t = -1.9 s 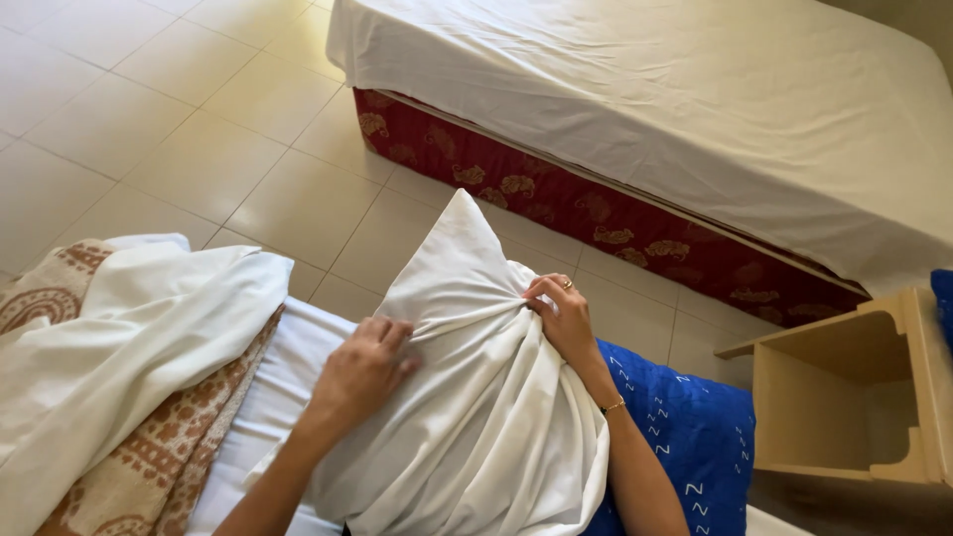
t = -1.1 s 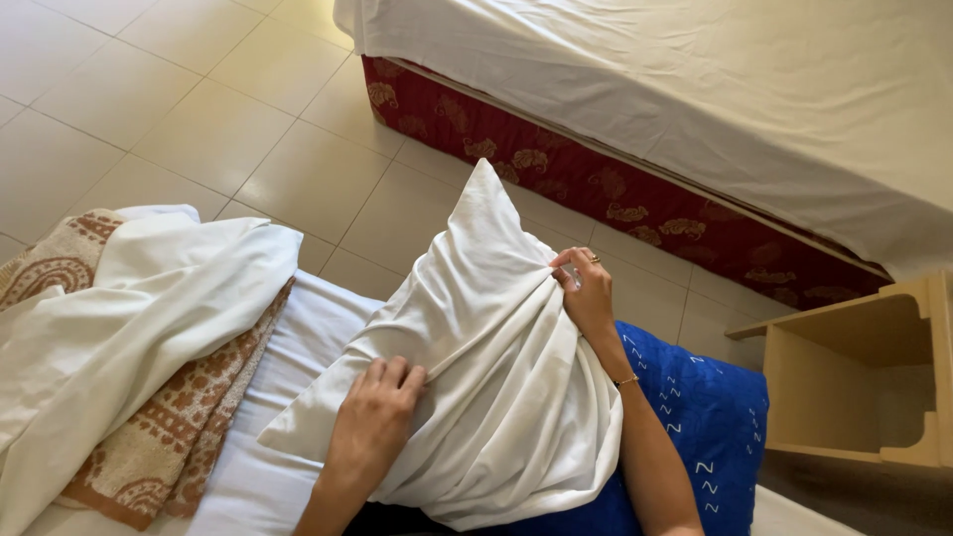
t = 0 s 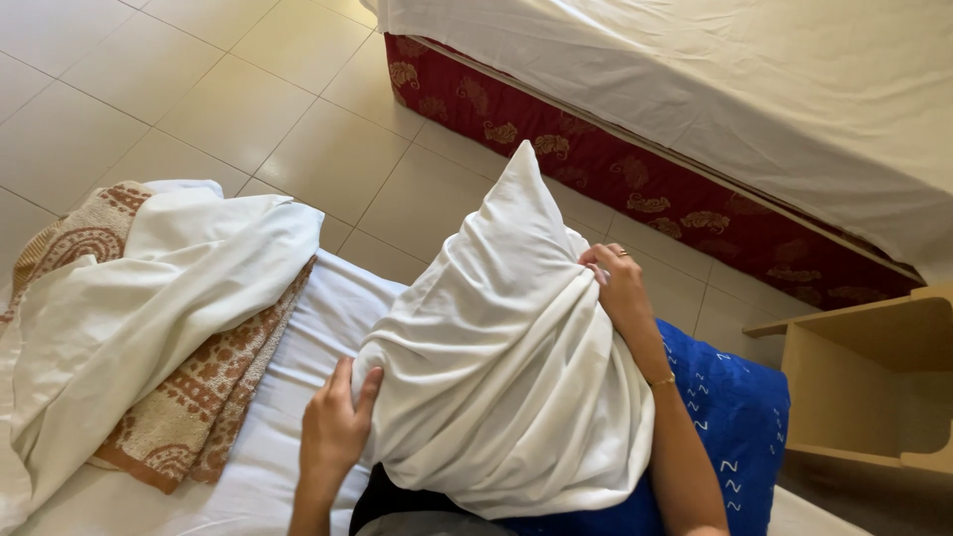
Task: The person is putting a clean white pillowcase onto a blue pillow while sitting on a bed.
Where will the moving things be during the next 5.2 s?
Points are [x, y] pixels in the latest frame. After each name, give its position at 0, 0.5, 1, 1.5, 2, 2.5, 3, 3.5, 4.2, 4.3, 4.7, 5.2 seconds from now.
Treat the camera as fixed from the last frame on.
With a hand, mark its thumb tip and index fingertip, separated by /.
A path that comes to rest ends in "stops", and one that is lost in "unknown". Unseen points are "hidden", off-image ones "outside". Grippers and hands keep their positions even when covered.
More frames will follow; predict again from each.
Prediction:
white pillowcase: [509, 357] [502, 354] [493, 348] [472, 332] [493, 357] [488, 343] [492, 348] [478, 352] [484, 340] [493, 326] [490, 278] [433, 354]
blue pillow with Z pattern: [715, 432] [707, 410] [703, 409] [700, 399] [700, 402] [692, 395] [699, 405] [694, 406] [649, 457] [665, 442] [735, 373] [636, 399]
left hand: [380, 371]/[359, 364] [369, 374]/[366, 378] [335, 430]/[332, 421] [342, 425]/[328, 410] [391, 479]/[393, 467] [387, 474]/[391, 469] [379, 427]/[359, 403] [461, 456]/[461, 443] [455, 429]/[450, 422] [458, 422]/[451, 415] [402, 319]/[415, 296] [317, 285]/[332, 279]
right hand: [590, 271]/[584, 261] [553, 262]/[554, 261] [559, 249]/[563, 244] [503, 188]/[506, 187] [512, 229]/[510, 227] [554, 209]/[552, 210] [547, 186]/[553, 177] [493, 217]/[488, 202] [588, 276]/[580, 265] [616, 260]/[610, 250] [563, 415]/[545, 390] [467, 527]/[455, 516]

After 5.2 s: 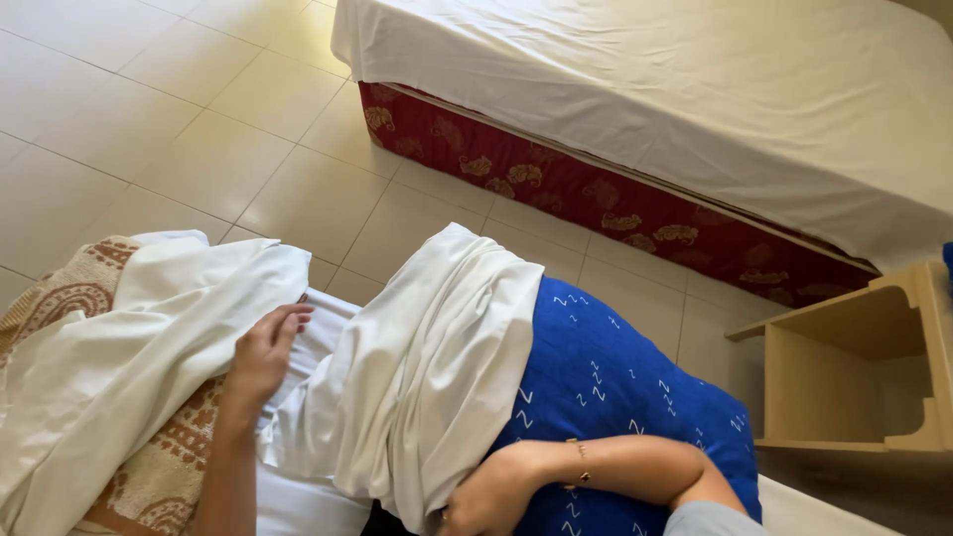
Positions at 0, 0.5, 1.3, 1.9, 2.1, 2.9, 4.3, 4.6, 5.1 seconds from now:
white pillowcase: [417, 372] [432, 354] [429, 362] [420, 407] [420, 360] [434, 366] [464, 365] [473, 367] [484, 375]
blue pillow with Z pattern: [618, 395] [623, 395] [614, 402] [620, 392] [604, 385] [614, 396] [653, 463] [645, 451] [652, 473]
left hand: [294, 316]/[309, 309] [448, 283]/[442, 284] [477, 261]/[473, 256] [497, 307]/[492, 248] [406, 385]/[376, 341] [422, 411]/[416, 405] [378, 298]/[373, 303] [379, 271]/[372, 280] [478, 237]/[453, 260]
right hand: outside/[453, 533] [424, 396]/[433, 392] [398, 424]/[403, 414] [430, 386]/[430, 376] [450, 370]/[449, 363] [495, 328]/[494, 307] [583, 379]/[570, 364] [571, 312]/[563, 287] [573, 297]/[558, 273]

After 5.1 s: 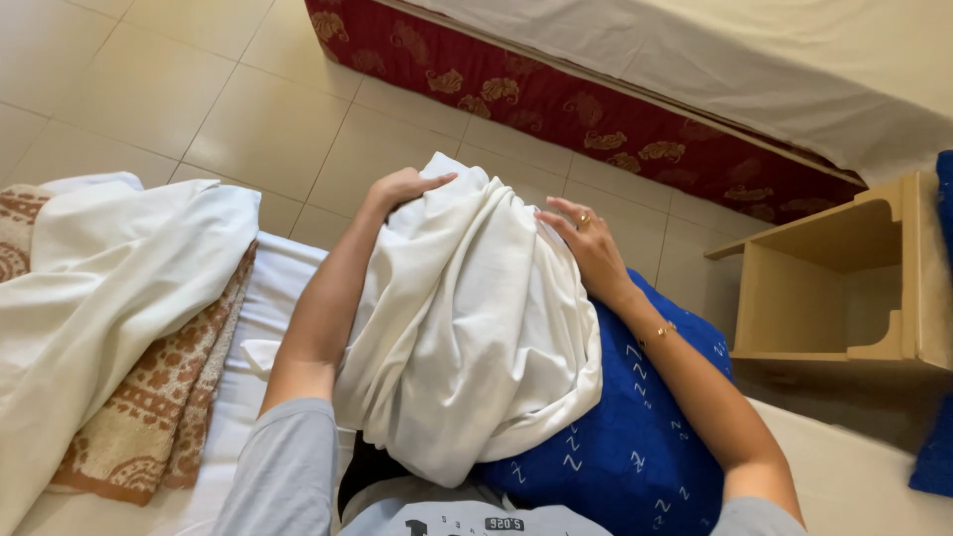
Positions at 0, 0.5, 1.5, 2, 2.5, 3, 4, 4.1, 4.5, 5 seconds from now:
white pillowcase: [465, 328] [460, 326] [432, 289] [437, 276] [451, 285] [514, 242] [454, 352] [452, 348] [448, 340] [456, 337]
blue pillow with Z pattern: [633, 417] [635, 404] [671, 286] [658, 313] [663, 328] [758, 346] [686, 298] [686, 302] [674, 297] [665, 305]
left hand: [452, 182]/[428, 208] [400, 180]/[397, 177] [380, 214]/[257, 114] [259, 230]/[256, 225] [252, 222]/[252, 223] [273, 277]/[288, 233] [470, 296]/[475, 263] [444, 265]/[450, 233] [403, 229]/[400, 216] [411, 327]/[368, 300]
right hand: [554, 245]/[538, 219] [516, 198]/[510, 195] [507, 241]/[526, 227] [682, 186]/[691, 197] [698, 209]/[701, 217] [709, 225]/[716, 231] [569, 303]/[577, 258] [584, 271]/[600, 239] [576, 248]/[565, 247] [571, 288]/[573, 245]

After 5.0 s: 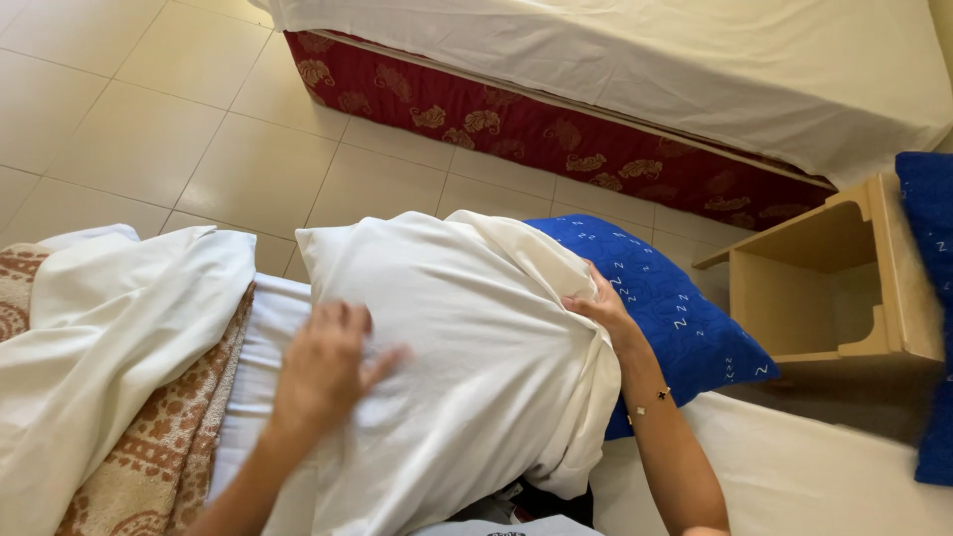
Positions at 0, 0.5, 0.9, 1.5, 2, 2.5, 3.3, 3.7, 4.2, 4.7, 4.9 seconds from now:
white pillowcase: [454, 357] [451, 352] [457, 335] [455, 357] [452, 351] [466, 356] [464, 351] stops
left hand: [408, 351]/[365, 327] [465, 504]/[452, 492] [463, 407]/[462, 404] [355, 208]/[346, 232] [357, 205]/[348, 218] [429, 224]/[415, 228] [408, 221]/[391, 244] [404, 221]/[388, 240] [404, 224]/[389, 242] [397, 220]/[389, 229] [379, 210]/[365, 226]
right hand: [562, 302]/[562, 260] [573, 296]/[575, 258] [576, 285]/[572, 258] [527, 224]/[542, 195] [565, 228]/[588, 213] [572, 229]/[569, 218] [514, 191]/[510, 172] [534, 189]/[531, 174] [534, 189]/[534, 177] [559, 209]/[562, 190] [570, 189]/[561, 187]

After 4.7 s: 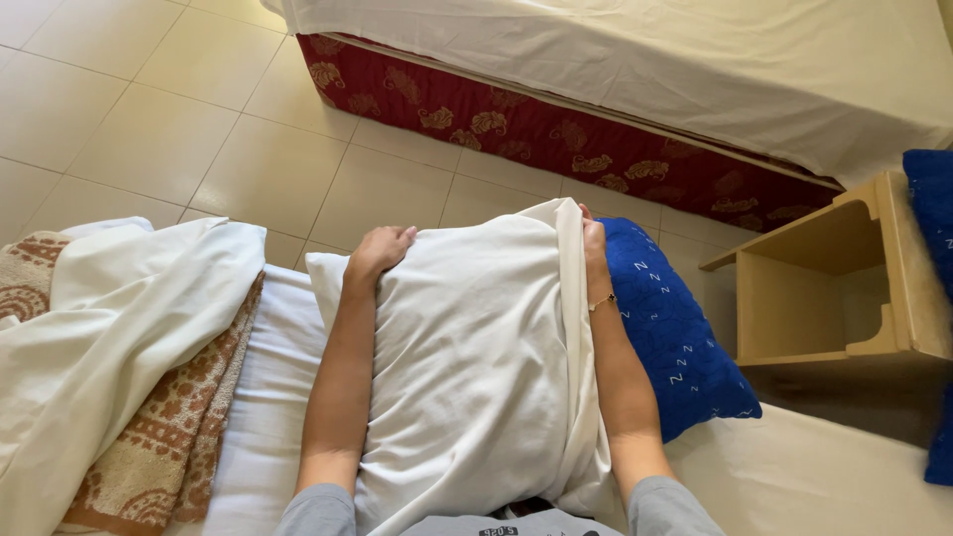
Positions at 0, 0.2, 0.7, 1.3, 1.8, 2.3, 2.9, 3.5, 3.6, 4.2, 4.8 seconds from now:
white pillowcase: [474, 365] [473, 363] [513, 358] [496, 364] [505, 361] [514, 362] [482, 304] [466, 307] [465, 308] [464, 279] [464, 347]
blue pillow with Z pattern: [666, 331] [672, 333] [698, 367] [691, 309] [664, 269] [655, 247] [714, 210] [671, 238] [677, 241] [688, 237] [666, 259]
left hand: [415, 229]/[406, 237] [397, 219]/[382, 234] [413, 236]/[396, 256] [400, 242]/[383, 260] [400, 240]/[382, 259] [423, 219]/[400, 255] [503, 395]/[454, 384] [346, 439]/[300, 346] [361, 426]/[286, 320] [322, 392]/[299, 333] [301, 339]/[338, 319]
right hand: [575, 219]/[579, 201] [589, 201]/[578, 198] [691, 265]/[687, 247] [634, 368]/[660, 277] [677, 327]/[685, 288] [668, 305]/[654, 263] [702, 369]/[687, 254] [654, 287]/[641, 268] [653, 284]/[635, 261] [679, 278]/[693, 256] [696, 343]/[669, 289]

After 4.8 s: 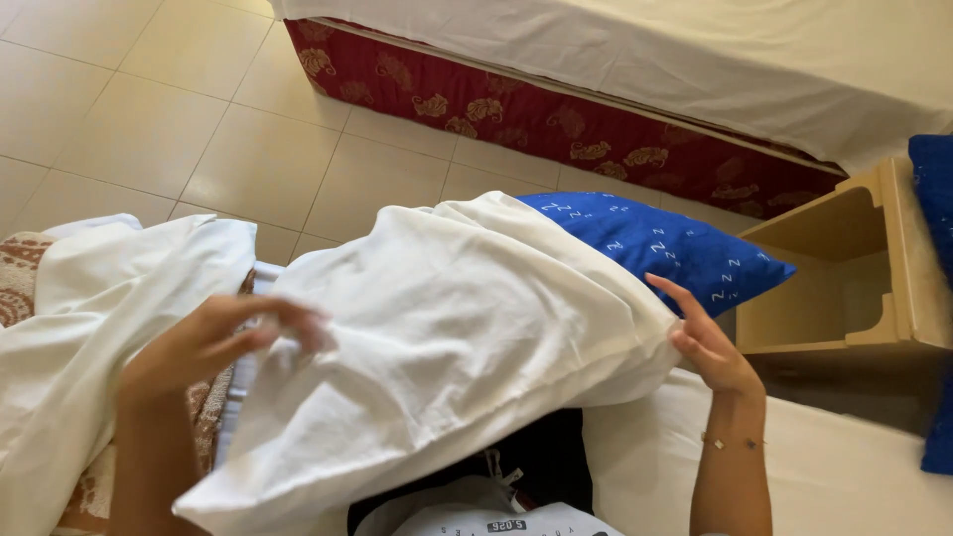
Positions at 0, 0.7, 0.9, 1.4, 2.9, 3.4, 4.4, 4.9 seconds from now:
white pillowcase: [454, 342] [473, 350] [471, 353] [487, 343] [495, 338] [499, 338] [491, 318] [494, 322]
blue pillow with Z pattern: [655, 250] [623, 226] [658, 241] [731, 317] [717, 328] [711, 335] [713, 324] [724, 330]
left hand: [285, 339]/[323, 317] [445, 435]/[447, 384] [452, 446]/[453, 393] [450, 444]/[455, 397] [409, 248]/[386, 251] [446, 230]/[434, 233] [558, 368]/[556, 359] [545, 392]/[544, 378]
right hand: [685, 333]/[658, 279] [650, 244]/[630, 215] [583, 249]/[560, 212] [646, 215]/[645, 206] [625, 215]/[635, 213] [629, 224]/[639, 221] [626, 227]/[637, 224] [553, 195]/[554, 185]

